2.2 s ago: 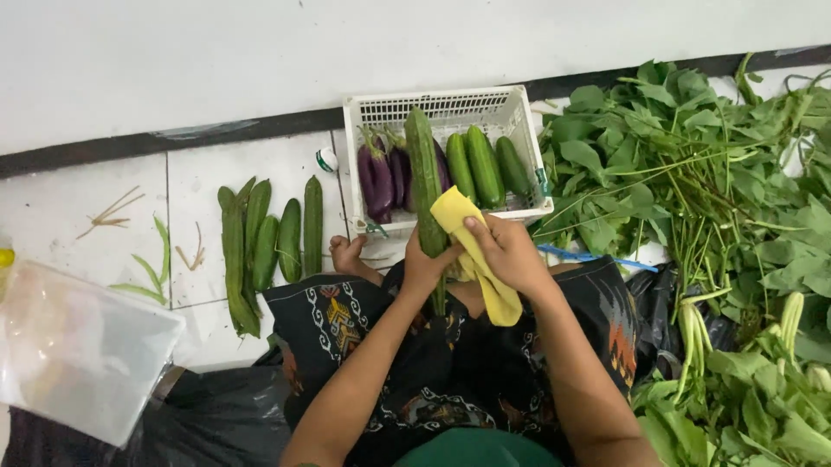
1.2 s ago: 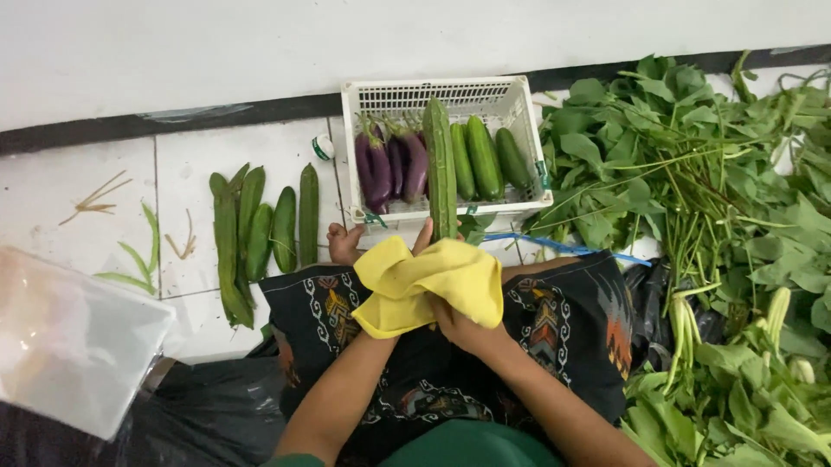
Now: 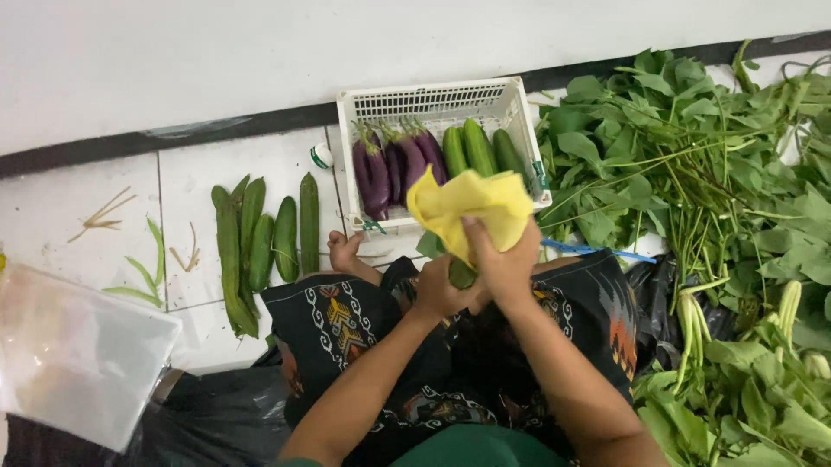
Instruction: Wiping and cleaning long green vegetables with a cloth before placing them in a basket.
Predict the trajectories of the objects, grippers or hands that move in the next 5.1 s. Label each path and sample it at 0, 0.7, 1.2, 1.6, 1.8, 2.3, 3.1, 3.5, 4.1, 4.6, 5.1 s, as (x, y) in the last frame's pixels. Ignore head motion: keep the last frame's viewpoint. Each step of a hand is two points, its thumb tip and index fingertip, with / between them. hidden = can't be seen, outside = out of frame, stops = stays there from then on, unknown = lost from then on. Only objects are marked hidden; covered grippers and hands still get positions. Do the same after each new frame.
long green ridge gourd: (464, 263) (459, 270) (450, 275) (454, 278) (457, 284) (457, 283) (427, 243) (440, 230) (431, 229) (416, 225) (413, 231)
yellow cloth: (473, 208) (468, 206) (456, 216) (458, 225) (464, 229) (458, 239) (433, 264) (458, 218) (438, 275) (432, 276) (433, 213)
left hand: (484, 277)/(463, 273) (476, 276)/(459, 271) (472, 279)/(457, 277) (476, 285)/(461, 275) (480, 284)/(463, 278) (486, 282)/(465, 287) (450, 263)/(425, 234) (435, 253)/(426, 221) (405, 231)/(418, 206) (405, 216)/(390, 205) (399, 220)/(393, 213)
right hand: (471, 220)/(490, 204) (441, 242)/(467, 216) (440, 244)/(458, 230) (456, 246)/(475, 231) (455, 252)/(471, 242) (469, 247)/(478, 235) (430, 264)/(447, 251) (474, 196)/(497, 179) (450, 265)/(452, 236) (428, 282)/(439, 249) (427, 211)/(446, 191)

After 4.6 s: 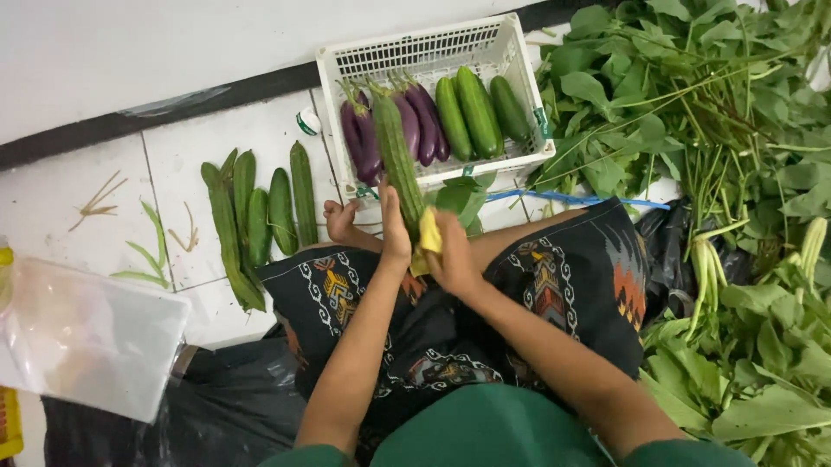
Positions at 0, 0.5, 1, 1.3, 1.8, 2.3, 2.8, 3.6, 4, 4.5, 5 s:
long green ridge gourd: (406, 185) (407, 191) (393, 193) (386, 188) (385, 197) (413, 196) (446, 229) (429, 252) (443, 224) (434, 222) (420, 193)
yellow cloth: (427, 239) (422, 171) (421, 252) (405, 214) (404, 233) (390, 200) (374, 146) (405, 181) (453, 202) (451, 233) (439, 217)
left hand: (391, 177)/(379, 165) (389, 181)/(385, 173) (380, 169)/(370, 177) (376, 182)/(373, 180) (353, 187)/(391, 192) (396, 207)/(383, 195) (405, 209)/(422, 201) (441, 202)/(469, 206) (435, 203)/(461, 203) (410, 206)/(443, 197) (418, 193)/(421, 186)
right hand: (424, 245)/(433, 210) (417, 170)/(434, 146) (435, 263)/(427, 239) (416, 228)/(408, 202) (420, 242)/(417, 218) (402, 208)/(403, 192) (391, 142)/(378, 137) (404, 172)/(424, 195) (444, 190)/(463, 215) (447, 225)/(459, 240) (446, 196)/(443, 198)

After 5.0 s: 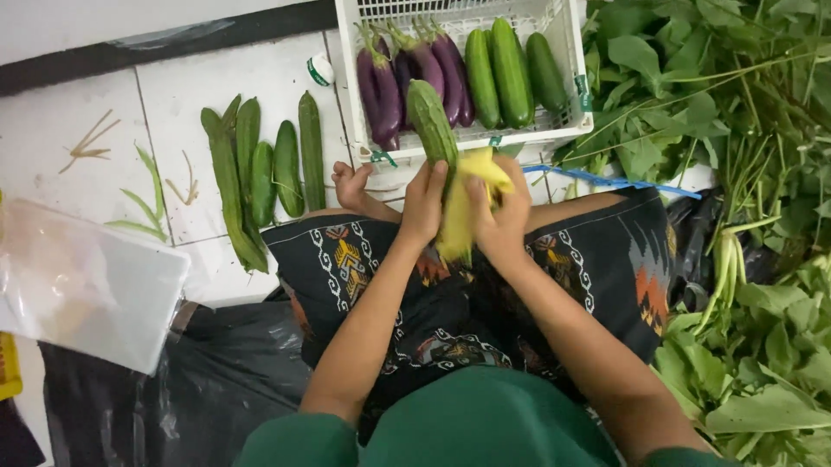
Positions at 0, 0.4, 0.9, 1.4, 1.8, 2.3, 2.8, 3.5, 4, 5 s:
long green ridge gourd: (443, 162) (427, 166) (404, 141) (394, 149) (388, 151) (397, 142) (409, 136) (415, 147) (439, 165) (495, 242)
yellow cloth: (467, 197) (458, 231) (444, 182) (440, 252) (434, 250) (441, 250) (441, 250) (447, 243) (437, 165) (505, 160)
left hand: (441, 164)/(443, 154) (423, 159)/(418, 153) (428, 156)/(413, 140) (407, 155)/(395, 134) (390, 153)/(395, 141) (397, 149)/(398, 137) (418, 146)/(404, 130) (411, 162)/(423, 154) (415, 184)/(385, 165) (485, 232)/(490, 196)
right hand: (478, 174)/(474, 176) (442, 255)/(463, 236) (421, 210)/(459, 165) (455, 255)/(445, 233) (445, 254)/(432, 242) (442, 248)/(432, 249) (443, 250)/(434, 241) (453, 257)/(453, 237) (448, 198)/(455, 149) (519, 183)/(538, 149)

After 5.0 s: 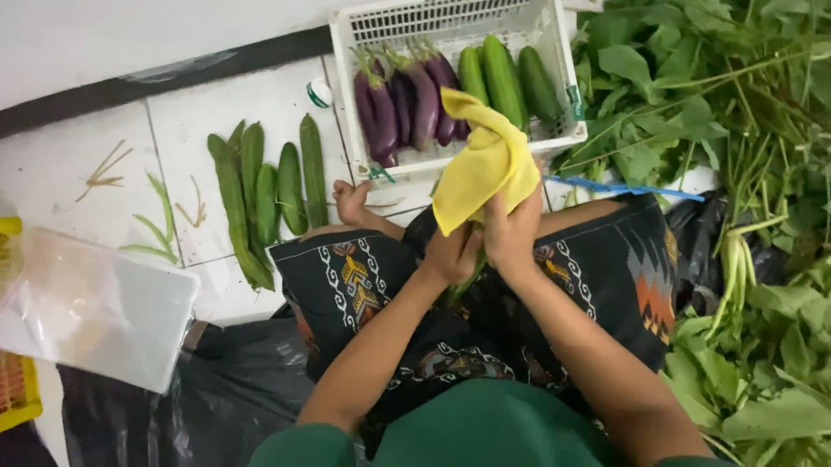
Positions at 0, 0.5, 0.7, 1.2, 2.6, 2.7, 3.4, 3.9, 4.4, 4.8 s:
long green ridge gourd: (480, 246) hidden hidden hidden (452, 192) (447, 192) (418, 160) (430, 173) (404, 157) (414, 167)
yellow cloth: (483, 166) (454, 204) (473, 211) (449, 234) (501, 112) (488, 132) (411, 183) (434, 156) (420, 247) (397, 144)
left hand: (472, 237)/(476, 203) (469, 230)/(459, 197) (475, 236)/(462, 204) (479, 238)/(459, 208) (433, 177)/(449, 164) (427, 175)/(441, 163) (412, 170)/(414, 149) (408, 166)/(415, 146) (392, 155)/(387, 145) (389, 161)/(402, 151)
right hand: (497, 188)/(513, 155) (480, 203)/(494, 172) (456, 238)/(482, 195) (457, 260)/(459, 226) (483, 156)/(503, 154) (473, 170)/(483, 177) (424, 199)/(439, 177) (439, 154)/(449, 138) (421, 241)/(424, 226) (413, 141)/(423, 117)

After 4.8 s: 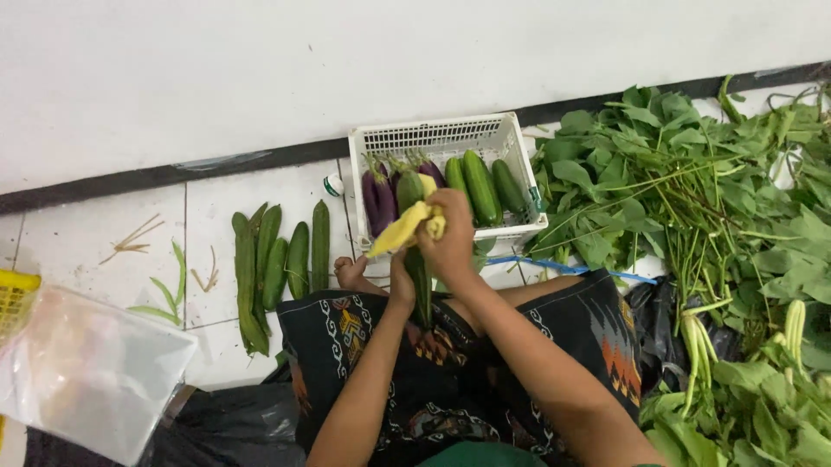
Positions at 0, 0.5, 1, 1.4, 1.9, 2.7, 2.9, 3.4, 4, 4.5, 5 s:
long green ridge gourd: (417, 253) (410, 251) (403, 246) (412, 249) (403, 245) (409, 252) (408, 247) (414, 257) (421, 274) (405, 253) (428, 254)
yellow cloth: (410, 223) (417, 288) (412, 276) (420, 236) (431, 314) (427, 288) (423, 297) (408, 256) (412, 246) (430, 347) (436, 340)
left hand: (396, 247)/(406, 240) (400, 247)/(408, 245) (391, 256)/(400, 251) (395, 249)/(402, 250) (391, 249)/(395, 245) (389, 244)/(402, 256) (410, 248)/(411, 239) (404, 245)/(384, 244) (398, 256)/(415, 257) (392, 244)/(402, 248) (415, 250)/(426, 245)
right hand: (423, 221)/(431, 203) (424, 281)/(427, 270) (416, 289)/(419, 274) (421, 239)/(432, 223) (437, 324)/(440, 304) (428, 298)/(433, 283) (432, 304)/(432, 285) (419, 267)/(420, 247) (417, 245)/(420, 229) (440, 343)/(444, 327) (446, 339)/(445, 319)

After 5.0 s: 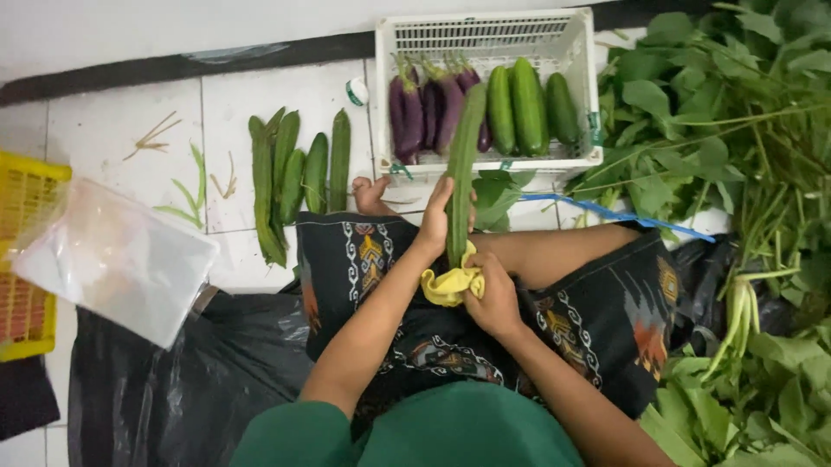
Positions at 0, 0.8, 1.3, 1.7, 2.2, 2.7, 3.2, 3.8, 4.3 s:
long green ridge gourd: (460, 185) (489, 187) (474, 178) (459, 159) (463, 144) (451, 146) (458, 119) (465, 83) (462, 52)
yellow cloth: (453, 282) (494, 223) (478, 101) (443, 254) (441, 245) (441, 253) (521, 202) (546, 112) (526, 131)
left hand: (447, 179)/(461, 173) (480, 202)/(485, 162) (451, 182)/(452, 148) (419, 155)/(425, 131) (428, 156)/(445, 140) (446, 165)/(426, 148) (398, 53)/(373, 48) (395, 49)/(382, 64) (441, 89)/(427, 75)
right hand: (464, 282)/(466, 261) (497, 240)/(500, 219) (490, 123)/(503, 100) (431, 264)/(442, 244) (432, 252)/(449, 227) (439, 260)/(442, 239) (530, 203)/(538, 179) (561, 110)/(567, 93) (529, 130)/(537, 111)

